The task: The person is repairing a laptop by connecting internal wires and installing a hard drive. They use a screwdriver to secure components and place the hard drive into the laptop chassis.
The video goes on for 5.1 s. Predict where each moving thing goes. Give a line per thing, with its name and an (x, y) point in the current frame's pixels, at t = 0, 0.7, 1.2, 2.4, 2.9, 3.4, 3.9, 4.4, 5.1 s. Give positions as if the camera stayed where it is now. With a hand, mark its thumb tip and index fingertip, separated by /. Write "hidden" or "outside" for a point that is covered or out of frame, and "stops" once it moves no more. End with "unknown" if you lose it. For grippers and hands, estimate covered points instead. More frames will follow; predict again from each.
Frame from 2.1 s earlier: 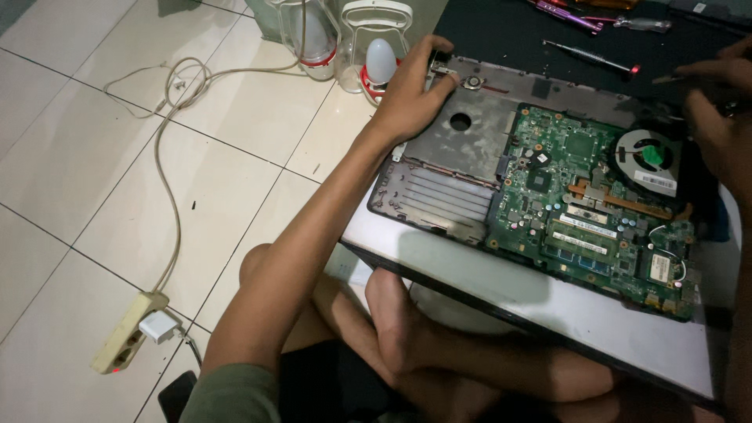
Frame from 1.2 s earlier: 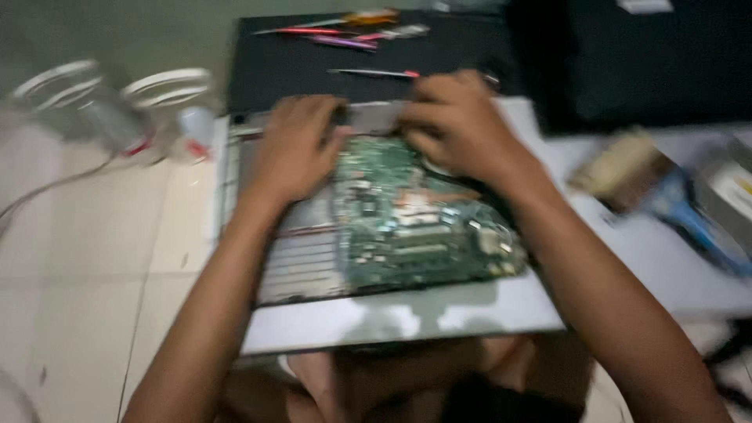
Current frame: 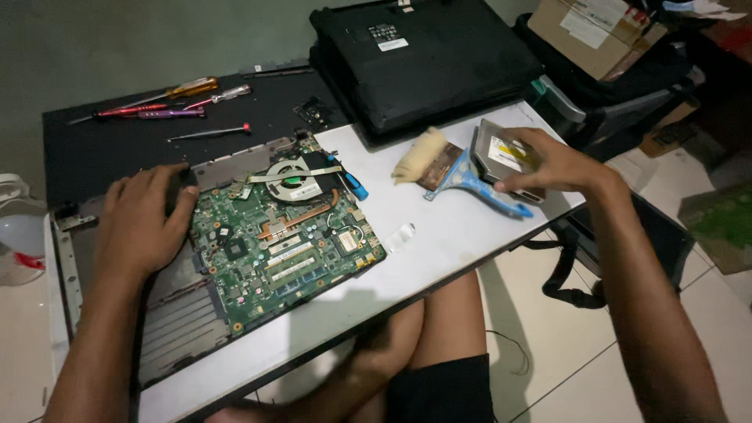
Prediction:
blue hard drive: hidden (485, 179) (485, 177) (217, 211) (167, 227) (162, 221) (167, 253) (181, 255) (189, 264)
silver optical drive: (508, 159) (509, 147) (506, 141) hidden hidden hidden hidden hidden hidden
thin metal bracket strip: hidden hidden hidden hidden (178, 284) (151, 298) (140, 291) hidden hidden
left hand: (191, 189)/(185, 169) (189, 192)/(182, 172) (186, 191)/(182, 172) (149, 197)/(174, 190) (161, 233)/(163, 195) (116, 275)/(102, 276) (93, 268)/(74, 269) (124, 255)/(105, 233) (141, 252)/(138, 249)
right hand: (503, 188)/(504, 133) (494, 188)/(492, 153) (477, 198)/(465, 165) (192, 205)/(197, 158) (152, 199)/(165, 194) (169, 187)/(174, 183) (175, 224)/(181, 221) (174, 223)/(173, 203) (225, 292)/(183, 218)

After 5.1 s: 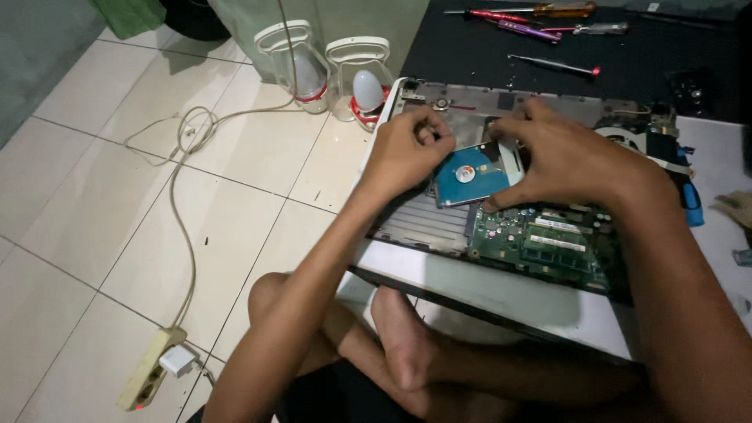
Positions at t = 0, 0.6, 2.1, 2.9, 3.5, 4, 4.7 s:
blue hard drive: (475, 173) (474, 159) (470, 151) (448, 163) (436, 183) (434, 184) (439, 199)
thin metal bracket strip: hidden (436, 162) (439, 155) (417, 166) (404, 183) (402, 186) (405, 192)
left hand: (448, 143)/(447, 139) (442, 194)/(448, 132) (451, 186)/(438, 127) (419, 192)/(414, 150) (403, 215)/(408, 159) (396, 216)/(405, 162) (394, 220)/(415, 171)
right hand: (488, 213)/(490, 132) (483, 198)/(488, 124) (492, 186)/(479, 124) (461, 197)/(461, 140) (441, 227)/(457, 161) (444, 225)/(447, 156) (499, 144)/(518, 104)

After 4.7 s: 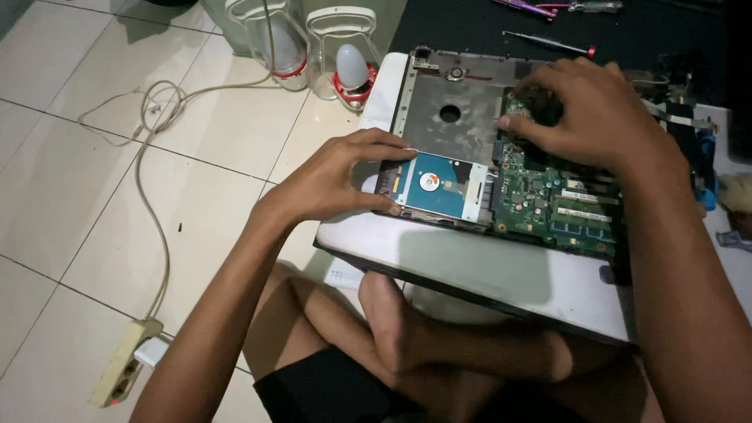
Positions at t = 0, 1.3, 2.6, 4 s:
blue hard drive: (442, 186) (440, 185) (446, 187) (455, 148)
thin metal bracket strip: (407, 179) (408, 180) (381, 158) (415, 142)
left hand: (395, 209)/(417, 156) (399, 211)/(417, 157) (381, 183)/(379, 137) (417, 193)/(414, 114)
right hand: (504, 128)/(522, 85) (481, 182)/(476, 168) (463, 237)/(442, 152) (476, 196)/(460, 111)

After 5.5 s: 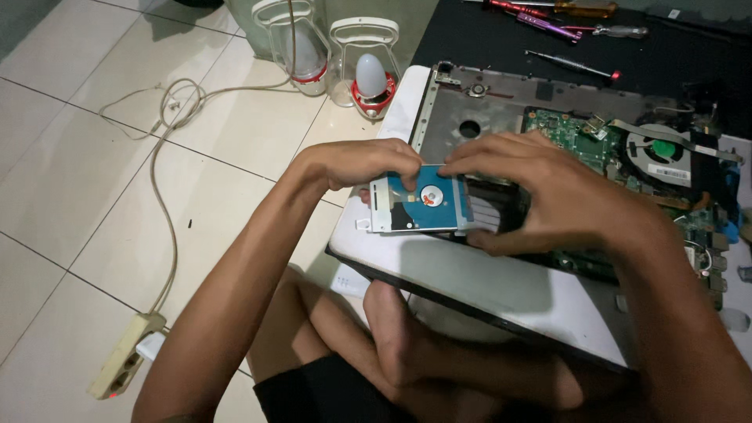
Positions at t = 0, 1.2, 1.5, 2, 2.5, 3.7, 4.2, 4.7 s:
blue hard drive: (421, 200) (452, 198) (450, 202) (451, 205) (453, 204) (463, 205) stops
thin metal bracket strip: (459, 200) (483, 213) (481, 215) (482, 212) (482, 213) (495, 212) stops
left hand: (413, 184)/(404, 182) (445, 188)/(432, 160) (444, 188)/(421, 158) (446, 239)/(465, 175) (452, 236)/(470, 179) (450, 235)/(472, 195) (447, 234)/(472, 199) (451, 234)/(474, 203)
right hand: (476, 245)/(442, 172) (480, 246)/(467, 166) (480, 249)/(462, 169) (480, 243)/(463, 171) (478, 254)/(467, 165) (551, 159)/(563, 102) (537, 165)/(548, 118) (528, 172)/(544, 125)

